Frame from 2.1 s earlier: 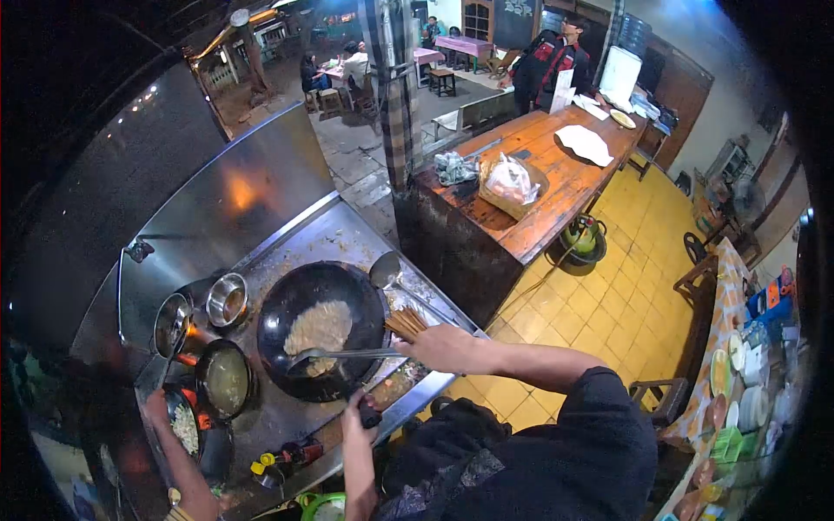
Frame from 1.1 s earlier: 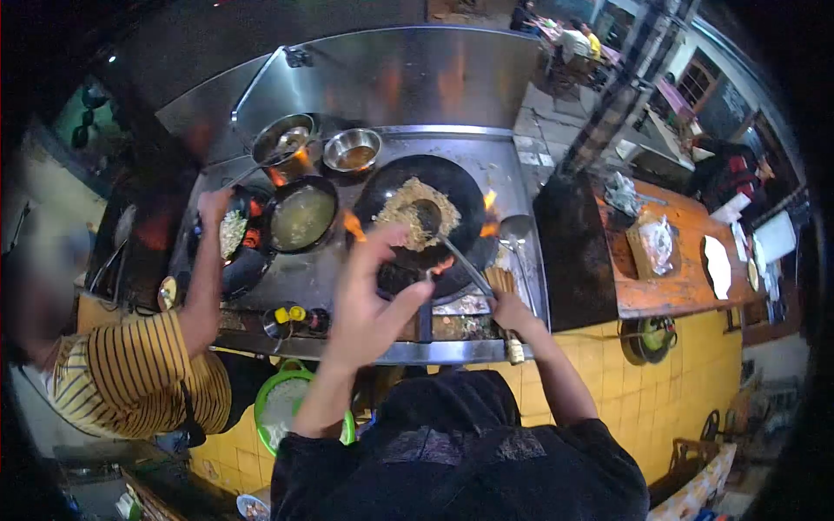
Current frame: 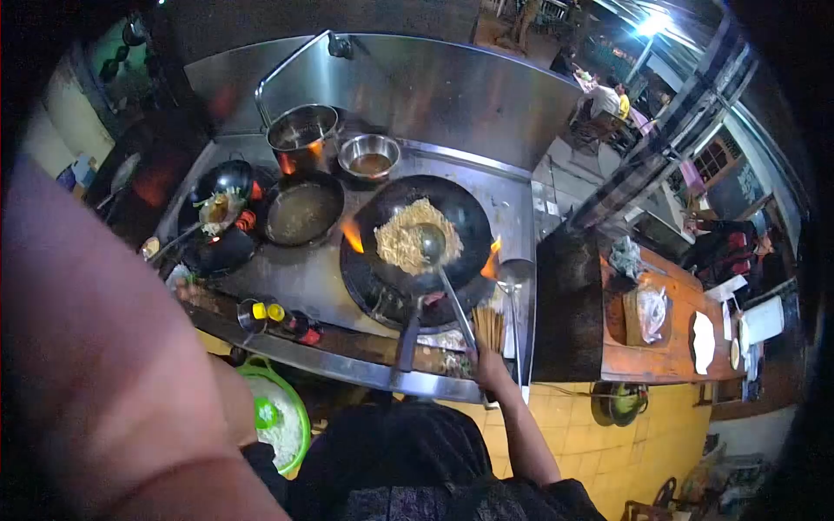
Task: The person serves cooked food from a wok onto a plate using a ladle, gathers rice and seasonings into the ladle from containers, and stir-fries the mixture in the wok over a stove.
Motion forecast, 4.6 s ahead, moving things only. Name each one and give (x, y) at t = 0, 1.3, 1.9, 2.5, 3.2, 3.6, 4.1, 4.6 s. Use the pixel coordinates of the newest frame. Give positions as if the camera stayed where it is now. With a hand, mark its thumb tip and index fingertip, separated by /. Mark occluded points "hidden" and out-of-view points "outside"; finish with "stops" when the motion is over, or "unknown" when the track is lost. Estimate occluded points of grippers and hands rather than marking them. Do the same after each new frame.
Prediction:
large black wok: (424, 237) (425, 244) (437, 269) (459, 283) (474, 273) (461, 282) (440, 269) (425, 240)
long metal ladle: (451, 293) (443, 287) (468, 320) (496, 296) (472, 305) (469, 316) (499, 295) (483, 280)
right hand: (470, 352)/(474, 343) (486, 343)/(486, 324) (526, 376)/(511, 347) (527, 355)/(524, 345) (523, 355)/(515, 337) (515, 373)/(515, 352) (525, 362)/(529, 329) (477, 344)/(487, 321)

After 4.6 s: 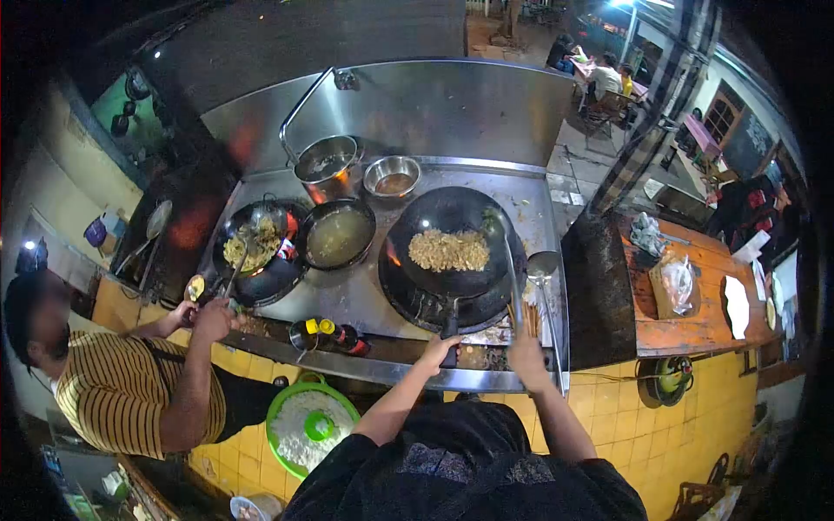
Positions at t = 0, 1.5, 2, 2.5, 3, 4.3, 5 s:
large black wok: (452, 245) (426, 279) (448, 268) (452, 247) (446, 246) (472, 273) (480, 265)
long metal ladle: (509, 274) (476, 303) (511, 284) (514, 288) (476, 283) (504, 323) (522, 284)
left hand: (460, 339)/(459, 344) (488, 373)/(487, 382) (463, 353)/(464, 359) (458, 336)/(457, 343) (455, 337)/(453, 341) (464, 352)/(461, 357) (463, 345)/(462, 353)
right hand: (512, 332)/(518, 311) (550, 357)/(533, 334) (560, 353)/(554, 323) (514, 354)/(526, 331) (497, 327)/(506, 314) (547, 380)/(540, 354) (550, 352)/(550, 328)

